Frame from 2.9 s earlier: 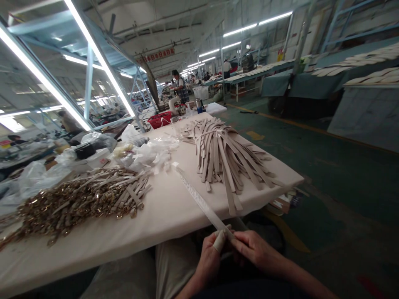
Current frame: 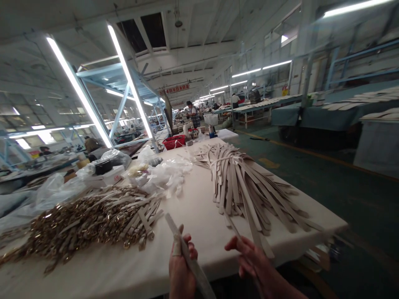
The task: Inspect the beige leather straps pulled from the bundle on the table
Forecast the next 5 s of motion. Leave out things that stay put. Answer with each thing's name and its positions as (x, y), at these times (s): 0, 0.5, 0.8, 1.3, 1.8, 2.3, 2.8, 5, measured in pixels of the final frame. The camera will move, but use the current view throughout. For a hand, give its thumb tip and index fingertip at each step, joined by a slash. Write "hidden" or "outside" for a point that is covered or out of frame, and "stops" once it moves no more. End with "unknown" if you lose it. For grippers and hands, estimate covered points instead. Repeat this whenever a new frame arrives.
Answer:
beige leather strap with white wrapping: (203, 282) (208, 271) (217, 297) (213, 288) outside (133, 261) outside hidden
left hand: (183, 232)/(182, 227) (193, 238)/(197, 238) (190, 248)/(196, 252) (206, 272)/(213, 277) (183, 260)/(188, 261) (94, 279)/(94, 275) (169, 252)/(171, 244) outside
right hand: (236, 241)/(228, 244) (202, 270)/(209, 278) (210, 229)/(205, 240) (195, 206)/(190, 215) (198, 207)/(188, 211) (219, 203)/(211, 206) (201, 221)/(204, 228) (215, 236)/(215, 240)

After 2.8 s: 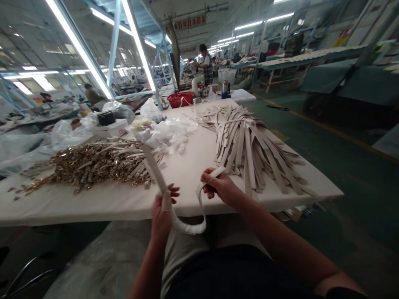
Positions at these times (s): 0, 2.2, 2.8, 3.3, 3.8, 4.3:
translucent white wrapping strip: hidden hidden (178, 151) (185, 153) (179, 176) (167, 177)
left hand: (170, 193)/(172, 188) (59, 231)/(60, 234) (180, 153)/(178, 150) (184, 151)/(184, 158) (181, 185)/(175, 187) (159, 178)/(157, 181)
right hand: (202, 173)/(204, 180) (212, 187)/(211, 191) (213, 193)/(212, 197) (213, 192)/(212, 197) (196, 186)/(193, 183) (174, 179)/(178, 185)

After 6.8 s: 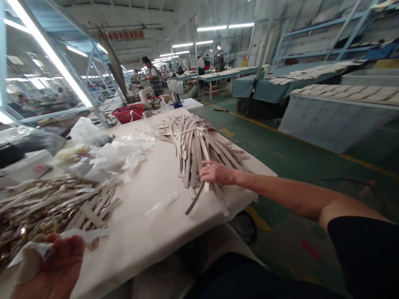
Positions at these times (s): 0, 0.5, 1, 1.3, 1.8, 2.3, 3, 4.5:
beige leather strap: (205, 174) (170, 230) (158, 219) (154, 215) (122, 250) outside outside outside
translucent white wrapping strip: (65, 238) (84, 248) (103, 237) (113, 230) hidden hidden outside outside
left hand: (33, 248)/(43, 240) (87, 249)/(88, 242) (106, 238)/(106, 232) (123, 222)/(124, 220) unknown
right hand: (203, 179)/(202, 184) (167, 234)/(176, 227) (153, 221)/(164, 223) (150, 217)/(157, 218) (178, 172)/(178, 177) (66, 294)/outside outside outside

